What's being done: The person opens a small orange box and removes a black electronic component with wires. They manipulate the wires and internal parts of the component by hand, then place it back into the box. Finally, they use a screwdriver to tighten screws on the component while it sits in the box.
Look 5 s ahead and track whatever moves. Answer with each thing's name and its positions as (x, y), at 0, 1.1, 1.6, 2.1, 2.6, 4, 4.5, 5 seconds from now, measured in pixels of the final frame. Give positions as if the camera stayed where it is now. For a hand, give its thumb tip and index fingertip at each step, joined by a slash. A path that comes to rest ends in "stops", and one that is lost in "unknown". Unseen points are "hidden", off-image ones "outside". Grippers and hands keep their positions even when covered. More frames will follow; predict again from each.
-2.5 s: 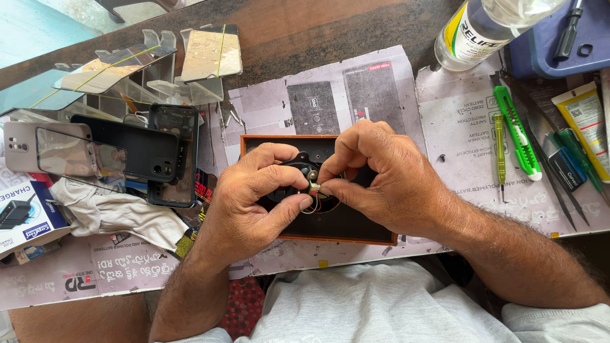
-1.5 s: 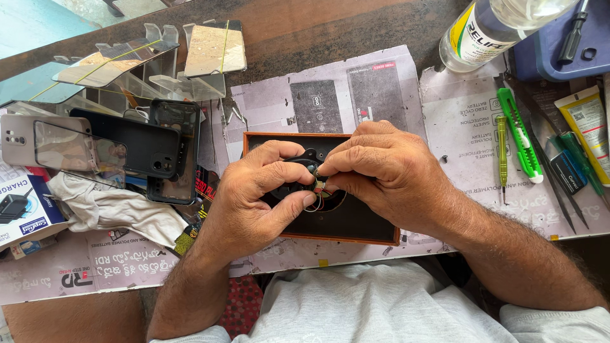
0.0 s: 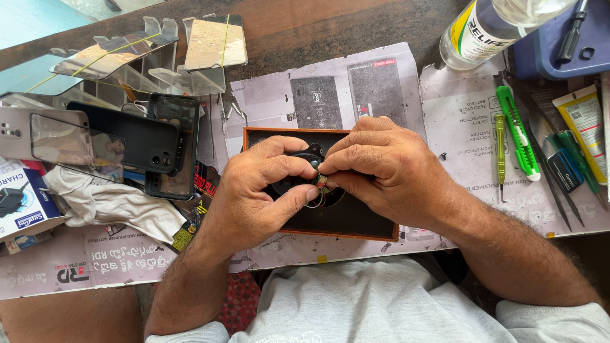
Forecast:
orange-edged black box: (321, 185) (321, 185) (321, 185) (325, 196) (320, 183) (322, 174) (334, 176) (332, 181)
round black electronic module with wires: (301, 172) (305, 180) (314, 177) (329, 206) (347, 203) (317, 185) (334, 189) (318, 188)
left hand: (314, 195)/(313, 175) (302, 190)/(308, 144) (290, 187)/(278, 164) (317, 218)/(306, 229) (345, 247)/(331, 236) (313, 216)/(300, 181) (307, 196)/(280, 158) (320, 218)/(299, 158)
right hand: (328, 185)/(327, 170) (384, 161)/(383, 151) (421, 198)/(426, 173) (372, 195)/(382, 169) (365, 196)/(365, 156) (328, 174)/(339, 151) (364, 213)/(366, 169) (344, 217)/(352, 176)

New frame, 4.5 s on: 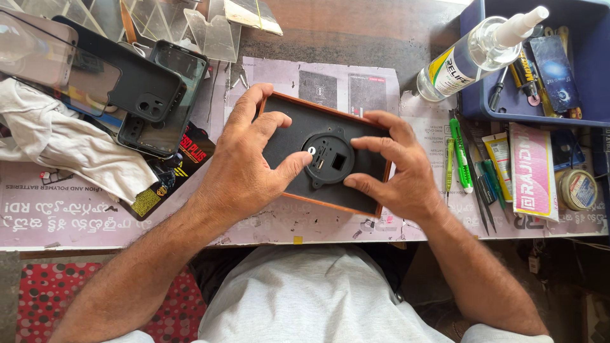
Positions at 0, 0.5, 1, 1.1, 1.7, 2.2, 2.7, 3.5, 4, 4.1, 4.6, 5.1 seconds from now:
orange-edged black box: (322, 153) (322, 157) (316, 143) (314, 143) (313, 148) (314, 147) (317, 146) (328, 158) (325, 156) (323, 153) (317, 147) (319, 151)
round black electronic module with wires: (328, 158) (312, 158) (321, 150) (320, 150) (317, 152) (316, 154) (318, 156) (324, 163) (323, 162) (324, 159) (320, 150) (322, 152)
black-handled screwdriver: (498, 90) (498, 90) (498, 90) (498, 90) (498, 90) (482, 72) (494, 148) (424, 150) (450, 146) (434, 150) (378, 202) (381, 209)
left hand: (306, 160)/(287, 123) (313, 184)/(302, 127) (329, 180)/(326, 122) (329, 177)/(325, 122) (328, 173)/(325, 118) (326, 178)/(318, 125) (330, 181)/(321, 127) (337, 193)/(317, 143) (334, 190)/(315, 148) (334, 188)/(316, 144) (323, 173)/(314, 120) (328, 175)/(312, 124)
right hand: (346, 185)/(354, 145) (330, 187)/(343, 149) (343, 173)/(347, 143) (344, 171)/(348, 143) (439, 121)/(442, 118) (485, 68)/(485, 56) (488, 160)/(479, 150) (416, 154)/(422, 150) (418, 152)/(423, 144) (402, 158)/(405, 146) (371, 177)/(363, 163) (371, 179)/(369, 171)

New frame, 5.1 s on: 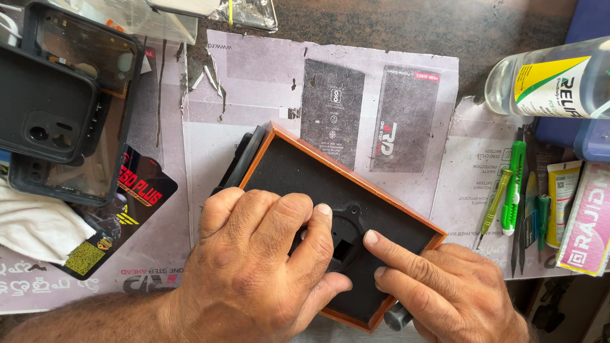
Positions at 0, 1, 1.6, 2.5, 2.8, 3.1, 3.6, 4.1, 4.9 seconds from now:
orange-edged black box: (329, 227) (335, 291) outside outside outside outside outside outside (333, 308)
round black electronic module with wires: (334, 240) (346, 273) (352, 326) (352, 326) (352, 326) (352, 326) (352, 326) (352, 326) (338, 300)
black-handled screwdriver: (398, 315) (471, 256) (477, 320) (487, 304) (487, 304) (488, 301) (483, 289) (519, 310) (403, 259)
small screw: hidden hidden hidden (368, 261) (368, 261) (368, 255) (366, 248) (363, 240) hidden
left hand: (339, 289)/(326, 216) (373, 314)/(371, 287) (367, 306)/(363, 297) (349, 251)/(355, 236) (350, 254)/(355, 236) (350, 247)/(356, 229) (348, 231)/(356, 224) (345, 225)/(354, 220) (335, 311)/(337, 265)
right hand: (395, 275)/(396, 273) (445, 281)/(428, 261) (475, 327)/(422, 287) (472, 301)/(559, 306) (472, 303)/(564, 306) (473, 301)/(564, 304) (473, 286)/(553, 286) (514, 305)/outside (377, 238)/(391, 233)

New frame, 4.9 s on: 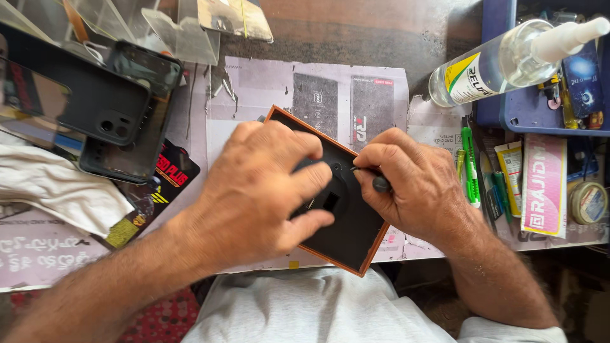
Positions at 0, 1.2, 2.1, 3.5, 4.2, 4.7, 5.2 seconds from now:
orange-edged black box: (319, 191) (300, 192) (299, 188) (318, 189) (326, 193) (336, 186) (341, 189)
round black electronic module with wires: (324, 195) (317, 198) (318, 194) (323, 195) (328, 197) (336, 188) (339, 187)
black-handled screwdriver: (377, 182) (365, 188) (353, 182) (371, 166) (356, 174) (372, 150) (380, 149)
left hand: (326, 225)/(323, 178) (323, 239)/(316, 199) (325, 232)/(317, 196) (326, 234)/(328, 171) (321, 233)/(331, 172) (332, 218)/(335, 162) (333, 218)/(340, 159)
right hand: (355, 172)/(365, 160) (353, 190)/(349, 168) (359, 188)/(340, 160) (370, 179)/(380, 147) (358, 185)/(354, 160) (358, 154)/(365, 130) (376, 150)/(382, 126)

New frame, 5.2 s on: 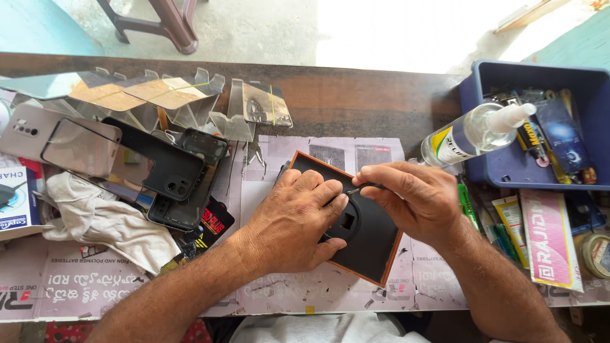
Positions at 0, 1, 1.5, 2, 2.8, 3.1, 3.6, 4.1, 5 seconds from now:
orange-edged black box: (341, 218) (338, 206) stops
black-handled screwdriver: (367, 186) (355, 181) (349, 182) (353, 184) (357, 185) (364, 185) (363, 182) (360, 183) (367, 181)
left hand: (338, 248)/(341, 198) (336, 241)/(333, 198) (330, 236)/(329, 204) (326, 233)/(330, 202) stops
right hand: (364, 187)/(366, 169) (357, 190)/(360, 167) (353, 191)/(354, 169) (355, 191)/(359, 170) (351, 186)/(356, 166) (355, 188)/(362, 162) (354, 186)/(360, 155) (353, 189)/(357, 163) (362, 186)/(359, 166)

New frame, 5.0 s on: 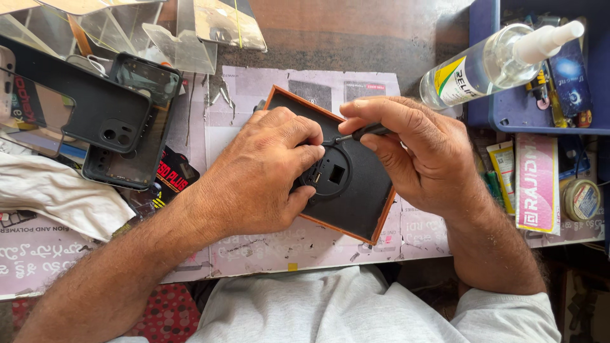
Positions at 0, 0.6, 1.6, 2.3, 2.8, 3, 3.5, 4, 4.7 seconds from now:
orange-edged black box: (327, 165) (328, 167) (340, 173) (324, 173) (324, 172) (316, 163) (314, 159) (314, 162) (303, 152)
round black electronic module with wires: (327, 171) (329, 172) (340, 181) (324, 181) (323, 183) (317, 176) (305, 159) (305, 160) (306, 163)
black-handled screwdriver: (368, 131) (371, 133) (419, 213) (390, 223) (459, 220) (429, 268) (394, 262) (394, 263) (395, 272)
left hand: (308, 196)/(319, 158) (309, 200)/(320, 162) (321, 202)/(333, 166) (306, 202)/(316, 163) (306, 203)/(315, 173) (302, 199)/(302, 178) (287, 180)/(288, 170) (288, 177)/(288, 173) (285, 186)/(294, 172)
right hand: (360, 139)/(358, 111) (357, 134)/(364, 110) (412, 212)/(413, 205) (378, 223)/(368, 205) (424, 206)/(425, 202) (393, 238)/(394, 229) (367, 245)/(364, 230) (372, 246)/(361, 236) (368, 252)/(367, 242)

